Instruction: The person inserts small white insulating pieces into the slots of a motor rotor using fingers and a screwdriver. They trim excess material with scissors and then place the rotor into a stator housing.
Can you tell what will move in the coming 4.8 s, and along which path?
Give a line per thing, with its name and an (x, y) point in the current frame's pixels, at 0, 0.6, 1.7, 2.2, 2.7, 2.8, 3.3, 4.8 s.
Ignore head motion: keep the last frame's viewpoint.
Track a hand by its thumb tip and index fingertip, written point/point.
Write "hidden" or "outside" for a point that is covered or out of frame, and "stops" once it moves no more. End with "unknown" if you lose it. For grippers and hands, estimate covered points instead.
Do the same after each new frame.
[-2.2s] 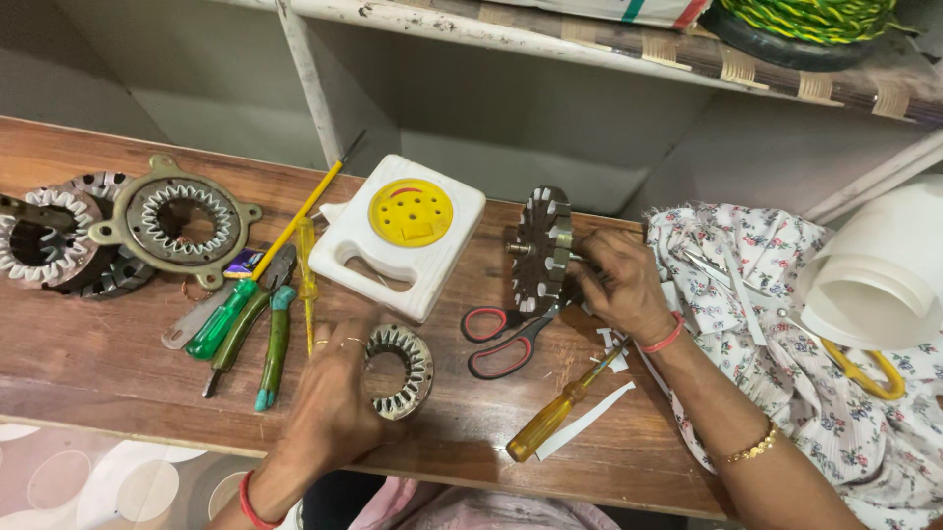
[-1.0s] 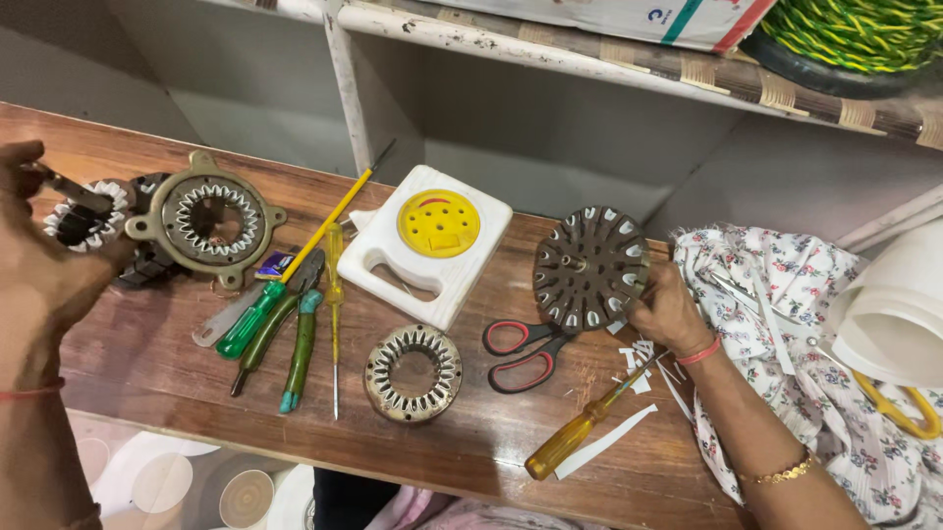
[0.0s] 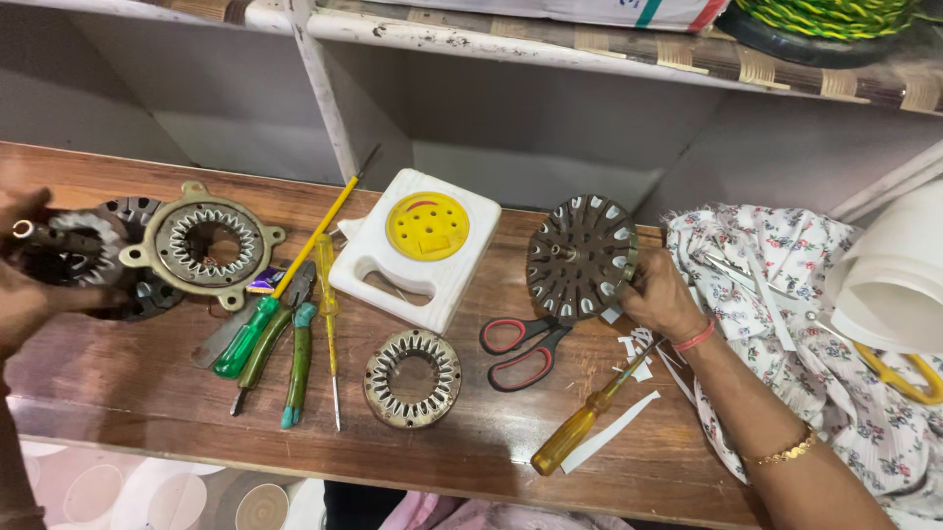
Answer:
dark slotted motor disc with shaft: (581, 258) (586, 262) (582, 269) (620, 350) stops
beige stator ring with white inserts: (411, 378) (411, 378) (411, 378) (419, 376) (457, 385) (478, 397) stops
dark stator ring with white inserts: (71, 256) (301, 360) (421, 263) stops
left hand: (107, 265)/(61, 196) (320, 378)/(266, 256) (525, 392)/(532, 295) (450, 429)/(380, 313) (480, 459)/(430, 322) (497, 453)/(453, 326) (504, 370)/(471, 265) (533, 316)/(531, 215)
right hand: (620, 281)/(611, 271) (620, 287)/(609, 273) (637, 296)/(631, 237) (510, 319)/(506, 252) (474, 344)/(498, 200) (477, 341)/(505, 202) (490, 320)/(513, 203) (531, 330)/(542, 209)

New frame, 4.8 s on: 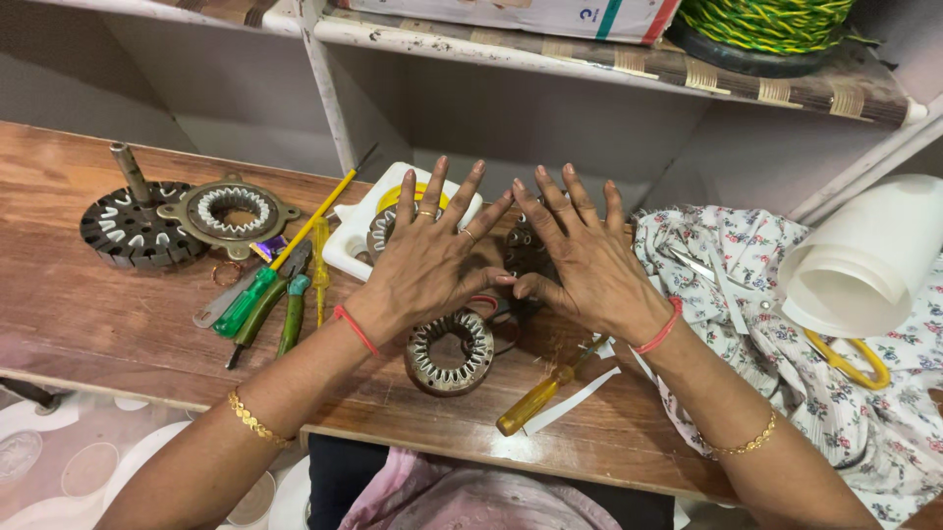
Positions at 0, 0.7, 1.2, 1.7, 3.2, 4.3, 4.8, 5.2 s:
dark slotted motor disc with shaft: (528, 250) (528, 250) (528, 250) (528, 250) (528, 250) (562, 247) stops
beige stator ring with white inserts: (449, 352) (449, 352) (450, 352) (414, 230) (422, 226) (420, 225) (404, 225) (408, 225)
dark stator ring with white inserts: (392, 231) (392, 231) (414, 242) (399, 262) (423, 258) (422, 255) (407, 256) (410, 257)
left hand: (510, 282)/(509, 192) (412, 235)/(391, 161) (421, 305)/(384, 161) (429, 293)/(366, 162) (443, 288)/(363, 148) (448, 278)/(350, 155) (441, 275)/(333, 161) (443, 275)/(339, 161)
right hand: (507, 292)/(519, 187) (446, 416)/(442, 300) (444, 405)/(450, 282) (401, 282)/(429, 156) (452, 306)/(490, 188) (606, 261)/(593, 248) (590, 279)/(584, 262) (582, 270)/(577, 267)

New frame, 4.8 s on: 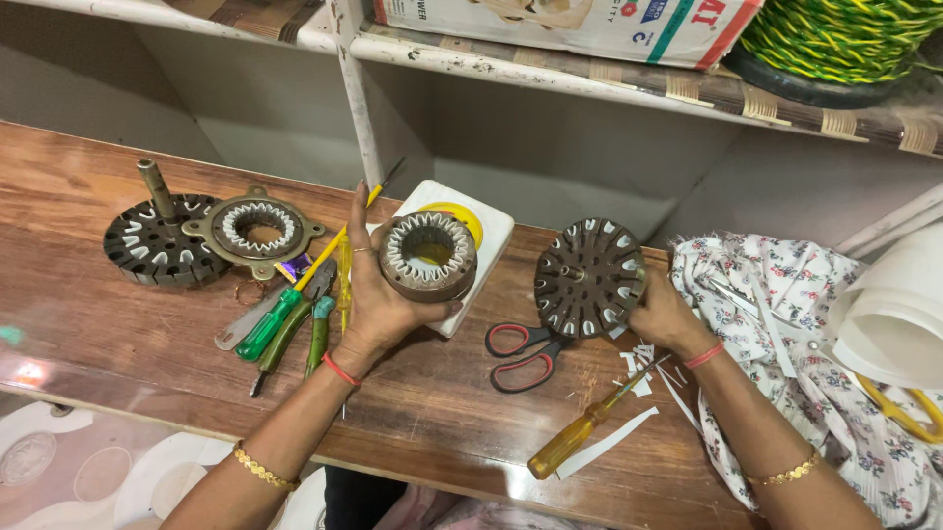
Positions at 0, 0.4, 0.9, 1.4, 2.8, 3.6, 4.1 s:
dark slotted motor disc with shaft: (589, 278) (588, 279) (562, 280) (495, 218) (378, 245) (369, 268) hidden
beige stator ring with white inserts: (427, 253) (431, 252) (424, 247) (384, 239) (238, 257) (258, 254) (429, 255)
dark stator ring with white inserts: (432, 290) (434, 289) (427, 284) (390, 276) (252, 297) (273, 296) (438, 307)
left hand: (462, 302)/(357, 185) (464, 302)/(363, 185) (461, 294)/(354, 186) (428, 279)/(311, 194) (302, 277)/(140, 243) (320, 289)/(166, 228) (494, 312)/(345, 195)
right hand: (613, 305)/(607, 287) (605, 296)/(600, 292) (586, 281)/(600, 270) (514, 223)/(524, 215) (388, 264)/(377, 244) (444, 282)/(448, 251) (552, 215)/(512, 231)

